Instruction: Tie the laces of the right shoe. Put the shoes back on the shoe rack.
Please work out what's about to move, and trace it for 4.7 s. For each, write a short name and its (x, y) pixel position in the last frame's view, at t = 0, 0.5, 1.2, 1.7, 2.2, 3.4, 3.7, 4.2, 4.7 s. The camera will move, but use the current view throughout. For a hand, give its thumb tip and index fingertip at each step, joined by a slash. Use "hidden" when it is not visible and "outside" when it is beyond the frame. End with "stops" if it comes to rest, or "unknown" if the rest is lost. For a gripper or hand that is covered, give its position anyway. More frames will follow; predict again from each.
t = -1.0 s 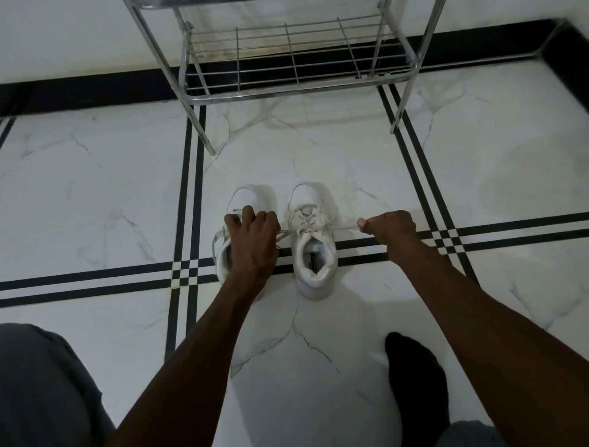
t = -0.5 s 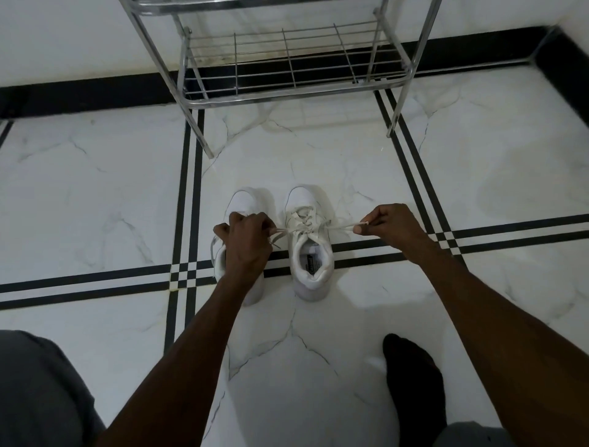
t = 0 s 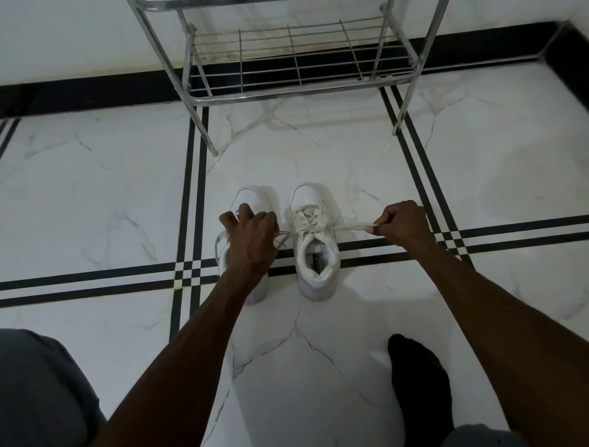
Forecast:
white sneaker (left foot): (245, 232) (245, 232) (245, 232) (245, 232) (248, 241) hidden hidden outside outside
white sneaker (right foot): (314, 240) (314, 240) (314, 240) (314, 240) (303, 235) outside outside outside outside
white shoelace of the right-foot sneaker: (312, 229) (315, 227) (311, 229) (312, 230) (301, 222) outside outside outside outside
left hand: (258, 245)/(269, 237) (303, 229)/(298, 228) (292, 235)/(290, 245) (244, 208)/(241, 199) (250, 256)/(236, 240) outside outside outside outside
right hand: (365, 230)/(379, 227) (332, 245)/(334, 209) (335, 231)/(337, 237) (318, 252)/(326, 247) (311, 245)/(320, 244) outside outside outside outside

